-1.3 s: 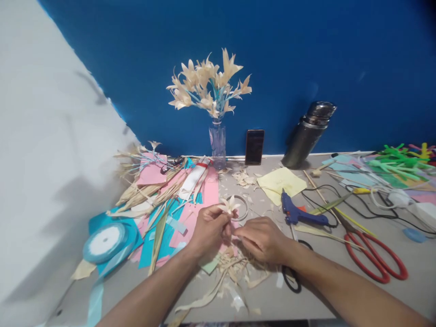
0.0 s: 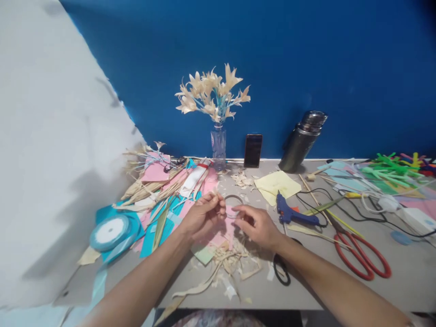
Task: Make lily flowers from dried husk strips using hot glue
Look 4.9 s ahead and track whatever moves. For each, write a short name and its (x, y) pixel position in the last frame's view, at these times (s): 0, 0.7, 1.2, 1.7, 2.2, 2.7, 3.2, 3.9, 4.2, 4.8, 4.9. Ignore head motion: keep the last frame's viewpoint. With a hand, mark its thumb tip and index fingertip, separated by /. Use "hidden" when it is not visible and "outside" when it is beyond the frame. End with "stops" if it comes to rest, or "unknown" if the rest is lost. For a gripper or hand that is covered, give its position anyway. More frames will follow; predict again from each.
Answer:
small husk lily flower: (217, 195) (211, 204) (207, 211) (229, 214) (223, 199) (218, 194) (215, 194) (217, 201) stops
thin wire stem: hidden hidden hidden hidden hidden (259, 187) (230, 217) stops
right hand: (236, 221)/(231, 210) (260, 189)/(253, 192) (251, 209)/(249, 209) (255, 208)/(251, 206) (257, 202)/(252, 204) (262, 184)/(262, 186) (233, 224)/(235, 229) (230, 226)/(232, 232) stops

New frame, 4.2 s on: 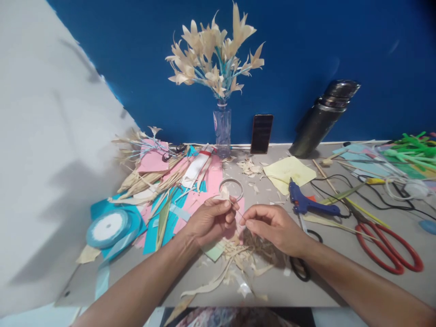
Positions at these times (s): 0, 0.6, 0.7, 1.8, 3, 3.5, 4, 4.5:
small husk lily flower: (225, 193) (226, 194) (226, 194) (230, 195) (236, 204) (236, 203) (235, 196) (229, 196)
left hand: (234, 204)/(236, 205) (236, 204)/(236, 206) (236, 204)/(237, 208) (239, 207)/(240, 209) (245, 213)/(243, 217) (243, 214)/(234, 216) (243, 209)/(242, 211) (244, 209)/(239, 212)
right hand: (243, 224)/(245, 230) (244, 223)/(244, 230) (244, 223)/(244, 230) (244, 223)/(242, 228) (243, 218)/(245, 230) (245, 220)/(244, 223) (246, 220)/(247, 226) (249, 215)/(249, 223)

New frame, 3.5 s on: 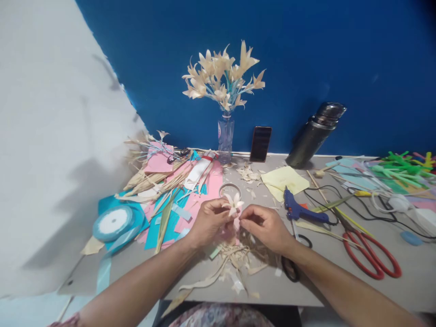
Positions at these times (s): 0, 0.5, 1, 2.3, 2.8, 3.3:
small husk lily flower: (234, 204) (234, 199) (229, 198) (248, 189) (282, 169) outside
left hand: (240, 214)/(232, 216) (241, 210)/(240, 212) (241, 210)/(236, 214) (227, 216)/(237, 220) (226, 199)/(229, 200) (200, 215)/(194, 223)
right hand: (241, 221)/(241, 224) (243, 221)/(243, 227) (245, 217)/(245, 224) (256, 196)/(254, 200) (271, 182)/(269, 185) (358, 185)/(356, 188)

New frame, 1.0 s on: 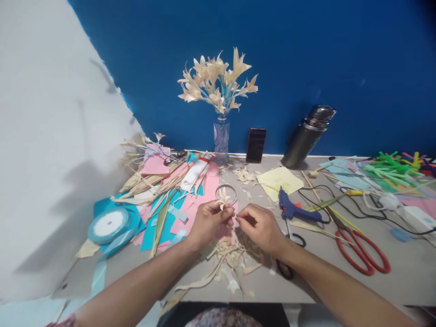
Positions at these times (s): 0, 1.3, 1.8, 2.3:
small husk lily flower: (224, 199) (243, 190) (275, 169) (428, 133)
left hand: (236, 210)/(232, 214) (223, 216)/(232, 220) (221, 200)/(224, 200) (194, 215)/(189, 223)
right hand: (240, 218)/(240, 224) (251, 196)/(249, 201) (265, 182)/(263, 185) (344, 184)/(342, 186)

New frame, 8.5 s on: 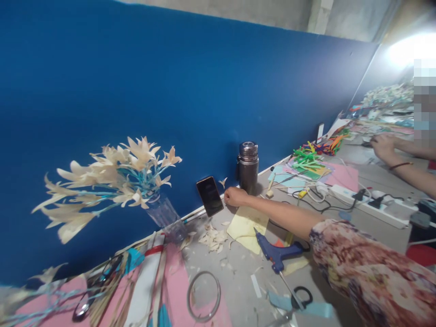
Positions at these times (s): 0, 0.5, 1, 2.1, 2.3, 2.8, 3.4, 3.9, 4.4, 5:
small husk lily flower: (223, 183) (230, 190) (236, 196) stops
thin wire stem: hidden hidden hidden hidden hidden hidden hidden (242, 315) outside hidden
right hand: (223, 202)/(224, 198) (223, 208)/(225, 208) outside (317, 261)/(308, 259) (309, 297)/(306, 295) (240, 261)/(241, 262) (245, 267)/(240, 271) (244, 311)/(239, 305) outside (244, 234)/(245, 239)

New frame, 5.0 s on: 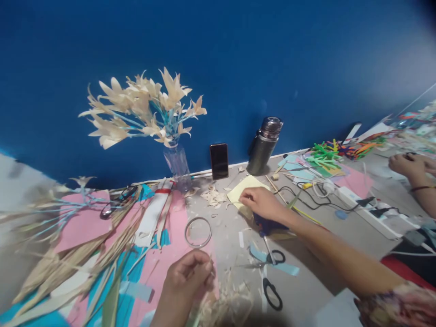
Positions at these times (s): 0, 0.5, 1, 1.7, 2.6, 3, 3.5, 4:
dried husk petal: hidden hidden (230, 195) (240, 323) (258, 306) (256, 315) (249, 256) (244, 243)
right hand: (243, 199)/(242, 204) (230, 189)/(228, 189) (229, 194)/(229, 195) outside/(228, 324) (261, 282)/(263, 277) (264, 317)/(259, 303) (255, 258)/(247, 256) (256, 249)/(252, 249)

